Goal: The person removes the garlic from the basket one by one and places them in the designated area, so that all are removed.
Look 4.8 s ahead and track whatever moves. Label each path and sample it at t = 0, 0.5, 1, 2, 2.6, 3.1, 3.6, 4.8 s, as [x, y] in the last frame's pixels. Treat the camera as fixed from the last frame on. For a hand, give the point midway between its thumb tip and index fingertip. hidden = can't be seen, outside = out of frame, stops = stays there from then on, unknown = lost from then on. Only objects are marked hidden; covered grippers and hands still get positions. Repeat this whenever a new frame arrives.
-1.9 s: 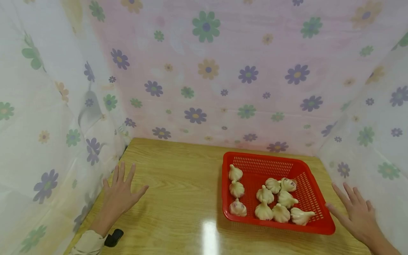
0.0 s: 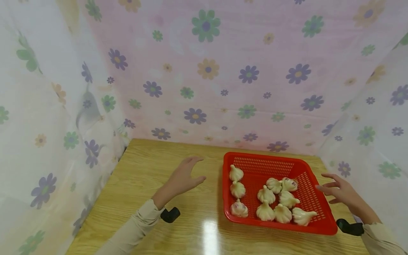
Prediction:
white garlic bulb: [238, 190] [238, 190] [238, 190] [238, 190] [241, 194] [245, 192] [252, 187] [235, 172]
left hand: [211, 169] [233, 173] [244, 179] [252, 188] [248, 195] [253, 194] [260, 188] [243, 169]

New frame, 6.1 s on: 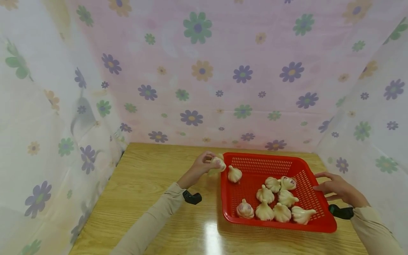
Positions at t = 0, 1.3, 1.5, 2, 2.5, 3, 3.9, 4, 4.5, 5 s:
white garlic bulb: [217, 165] [207, 164] stops
left hand: [224, 162] [213, 160] [212, 161] [211, 161] [211, 162] [211, 162] [210, 161] [209, 161] [209, 160] [215, 157]

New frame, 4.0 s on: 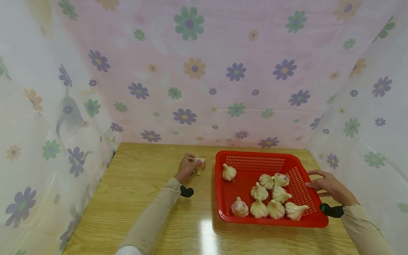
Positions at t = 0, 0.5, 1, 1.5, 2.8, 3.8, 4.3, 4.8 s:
white garlic bulb: [229, 173] [229, 173] [229, 173] [229, 173] [229, 173] [230, 177] [231, 180] [232, 183]
left hand: [203, 160] [203, 159] [209, 156] [218, 155] [248, 167] [242, 178] [242, 182] [242, 187]

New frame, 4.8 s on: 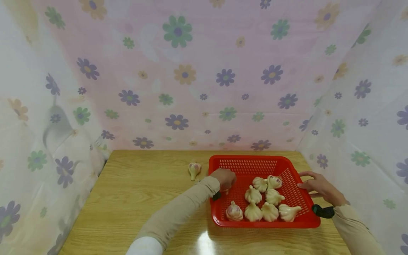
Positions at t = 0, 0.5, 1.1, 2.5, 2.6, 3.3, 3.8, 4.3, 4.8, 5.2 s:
white garlic bulb: [226, 186] [228, 191] [235, 182] [217, 171] [216, 171] [205, 169] [194, 167] [187, 167] [181, 167] [180, 167]
left hand: [235, 190] [238, 193] [245, 183] [225, 167] [223, 166] [211, 164] [200, 161] [192, 160] [186, 160] [184, 161]

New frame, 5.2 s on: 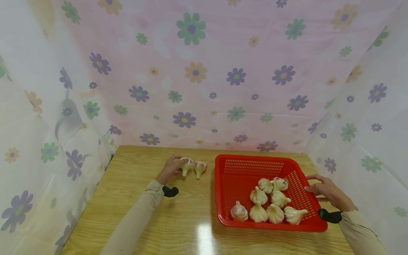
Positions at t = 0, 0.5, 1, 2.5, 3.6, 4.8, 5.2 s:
left hand: [190, 159] [188, 160] [187, 161] [187, 160] [187, 160] [189, 157] [200, 156]

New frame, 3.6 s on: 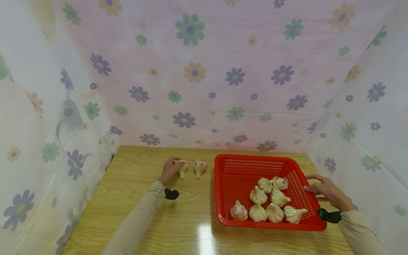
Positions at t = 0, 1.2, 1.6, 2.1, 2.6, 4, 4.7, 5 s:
left hand: [187, 160] [189, 157] [200, 156] [219, 163] [235, 170] [248, 211] [245, 213] [242, 213]

